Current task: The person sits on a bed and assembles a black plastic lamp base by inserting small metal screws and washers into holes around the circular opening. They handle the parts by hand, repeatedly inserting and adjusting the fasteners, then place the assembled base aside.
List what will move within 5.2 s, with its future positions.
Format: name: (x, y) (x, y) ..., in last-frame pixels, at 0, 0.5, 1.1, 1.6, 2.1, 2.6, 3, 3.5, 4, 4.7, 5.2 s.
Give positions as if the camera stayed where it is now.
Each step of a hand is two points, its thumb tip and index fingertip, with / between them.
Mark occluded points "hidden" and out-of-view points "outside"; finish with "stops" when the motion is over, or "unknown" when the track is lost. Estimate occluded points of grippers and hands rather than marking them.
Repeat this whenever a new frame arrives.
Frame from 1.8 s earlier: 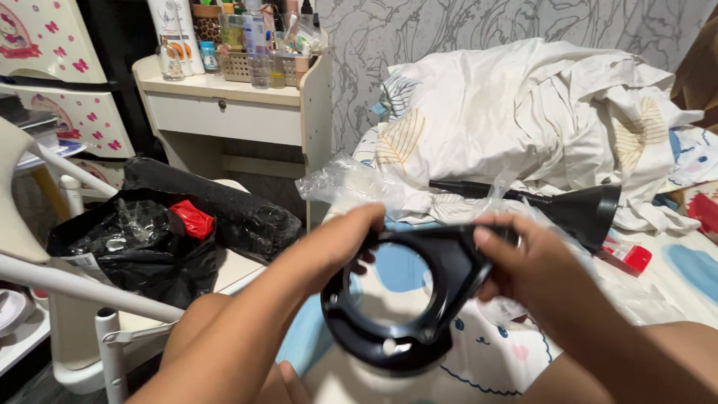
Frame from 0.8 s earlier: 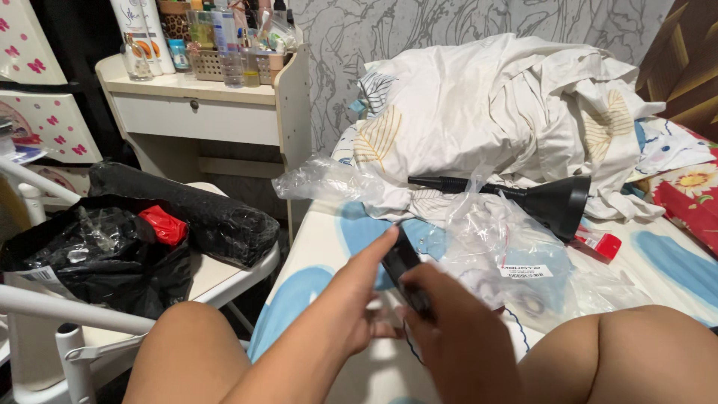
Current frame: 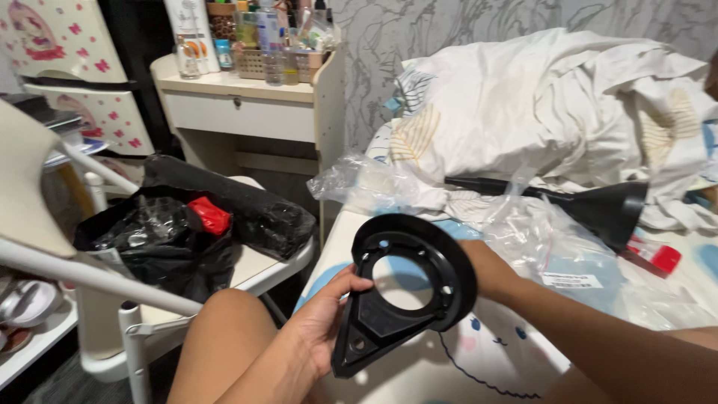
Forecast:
black plastic lamp base: (402, 287) (406, 269) (437, 261) (457, 243) (475, 229) (467, 233) (465, 226) (482, 225) (484, 229) (480, 238) (476, 236)
small metal nut: hidden hidden (530, 97) (529, 35) (427, 169) (421, 179) (418, 173) hidden hidden (417, 182) (419, 179)
left hand: (367, 283)/(369, 264) (367, 259)/(380, 256) (393, 246)/(418, 262) (410, 225)/(433, 244) (433, 202)/(441, 210) (433, 208)/(446, 191) (422, 200)/(439, 213) (430, 203)/(443, 205) (431, 209)/(436, 197) (435, 212)/(440, 206) (432, 213)/(442, 197)
right hand: (442, 271)/(441, 263) (455, 269)/(454, 251) (551, 99)/(532, 90) (552, 24)/(523, 33) (436, 161)/(463, 120) (432, 176)/(459, 144) (432, 177)/(465, 124) (432, 167)/(465, 121) (431, 170)/(464, 130) (429, 187)/(431, 175) (427, 181)/(430, 174)

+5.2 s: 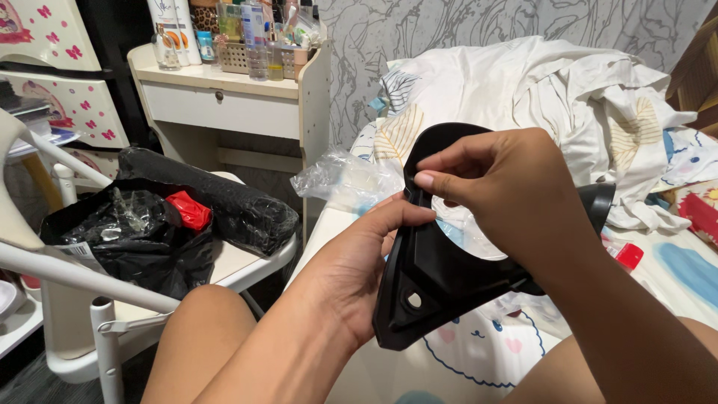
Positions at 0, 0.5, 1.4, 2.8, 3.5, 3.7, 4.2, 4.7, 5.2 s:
black plastic lamp base: (469, 233) (466, 226) (464, 226) (465, 218) (445, 225) (438, 223) (445, 220) (447, 213) (450, 204)
small metal nut: (414, 176) (421, 173) (421, 166) (420, 163) hidden hidden hidden hidden hidden
left hand: (426, 210)/(437, 195) (424, 204)/(433, 186) (425, 206)/(427, 187) (424, 196)/(435, 180) (423, 202)/(414, 171) (431, 199)/(418, 162) (425, 193)/(423, 170) (419, 187)/(415, 163) (419, 179)/(414, 156)
right hand: (422, 178)/(425, 172) (430, 169)/(437, 165) (429, 174)/(430, 160) (428, 167)/(430, 154) (437, 167)/(438, 159) (447, 164)/(443, 152) (443, 159)/(437, 144) (422, 152)/(430, 147) (423, 145)/(429, 133)

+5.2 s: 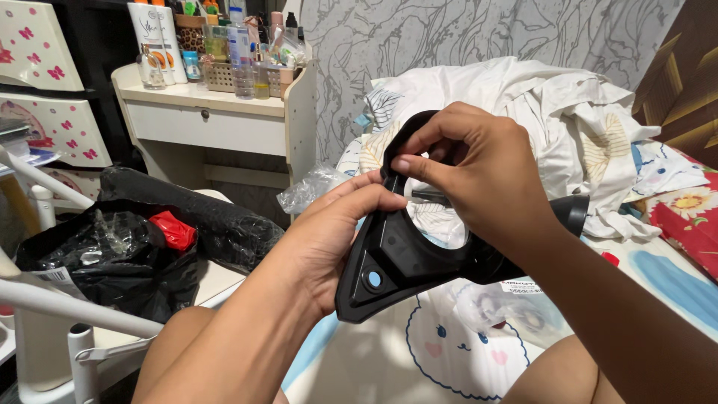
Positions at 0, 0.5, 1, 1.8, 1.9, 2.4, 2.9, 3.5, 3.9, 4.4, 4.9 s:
black plastic lamp base: (429, 222) (430, 218) (463, 220) (451, 250) (432, 245) (414, 229) (425, 234) (430, 227) stops
small metal nut: hidden hidden (406, 159) (401, 192) (387, 192) (379, 179) (387, 172) (385, 164) stops
left hand: (398, 198)/(394, 176) (391, 197)/(393, 182) (398, 187)/(413, 200) (386, 224)/(407, 230) (376, 221)/(397, 227) (366, 201)/(382, 212) (375, 205)/(393, 220) (376, 201)/(392, 211) stops
right hand: (401, 166)/(406, 156) (395, 166)/(399, 154) (422, 166)/(415, 153) (421, 204)/(409, 187) (402, 203)/(397, 189) (391, 184)/(388, 170) (407, 186)/(400, 169) (401, 173)/(405, 157) (399, 170)/(404, 158) (404, 181)/(408, 164) (401, 174)/(400, 159)

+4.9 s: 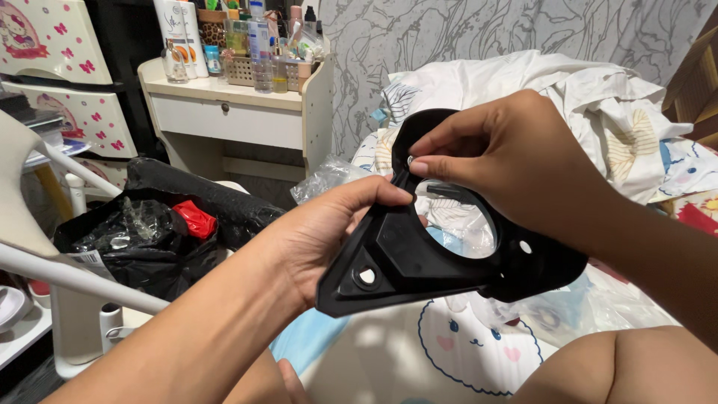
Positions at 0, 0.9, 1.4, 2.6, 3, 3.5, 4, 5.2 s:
right hand: (424, 169)/(422, 154) (425, 167)/(429, 150) (426, 167)/(424, 151) (439, 165)/(423, 150) (429, 171)/(423, 153) (423, 175)/(421, 154) (421, 172)/(420, 153) (425, 164)/(425, 149)

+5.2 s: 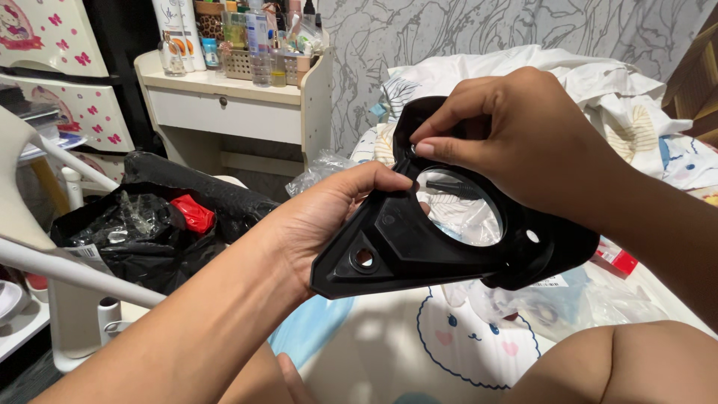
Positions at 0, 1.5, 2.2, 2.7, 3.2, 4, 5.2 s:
right hand: (425, 155)/(426, 140) (422, 156)/(427, 139) (427, 171)/(426, 141) (425, 176)/(427, 145) (426, 176)/(426, 145) (445, 170)/(416, 150) (417, 164)/(434, 151)

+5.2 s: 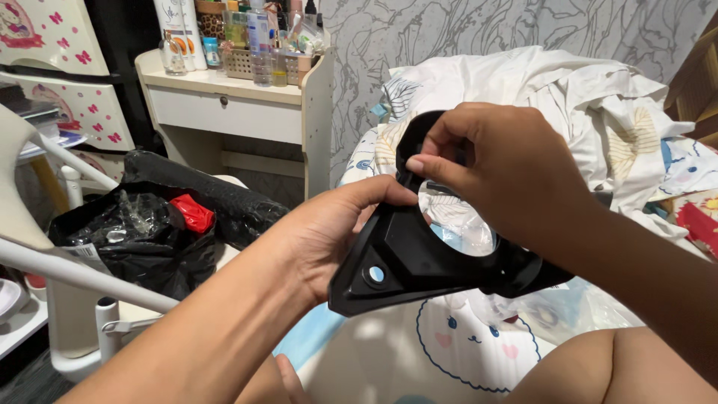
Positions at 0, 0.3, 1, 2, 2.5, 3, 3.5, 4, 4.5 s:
black plastic lamp base: (449, 222) (446, 215) (444, 215) (433, 217) (425, 226) (428, 231) (426, 238) (396, 253) (371, 272)
small metal nut: (412, 154) (410, 153) hidden (405, 152) hidden hidden hidden hidden (355, 217)
left hand: (407, 195)/(423, 205) (401, 187)/(416, 198) (406, 187)/(411, 195) (398, 187)/(405, 189) (401, 196)/(404, 193) (391, 201)/(405, 211) (396, 207)/(404, 210) (364, 224)/(374, 225) (343, 239)/(355, 239)
right hand: (419, 171)/(436, 158) (424, 163)/(422, 148) (413, 161)/(423, 151) (418, 161)/(415, 151) (403, 169)/(408, 165) (412, 181)/(420, 173) (405, 186)/(414, 180) (378, 203)/(386, 190) (358, 227)/(359, 213)

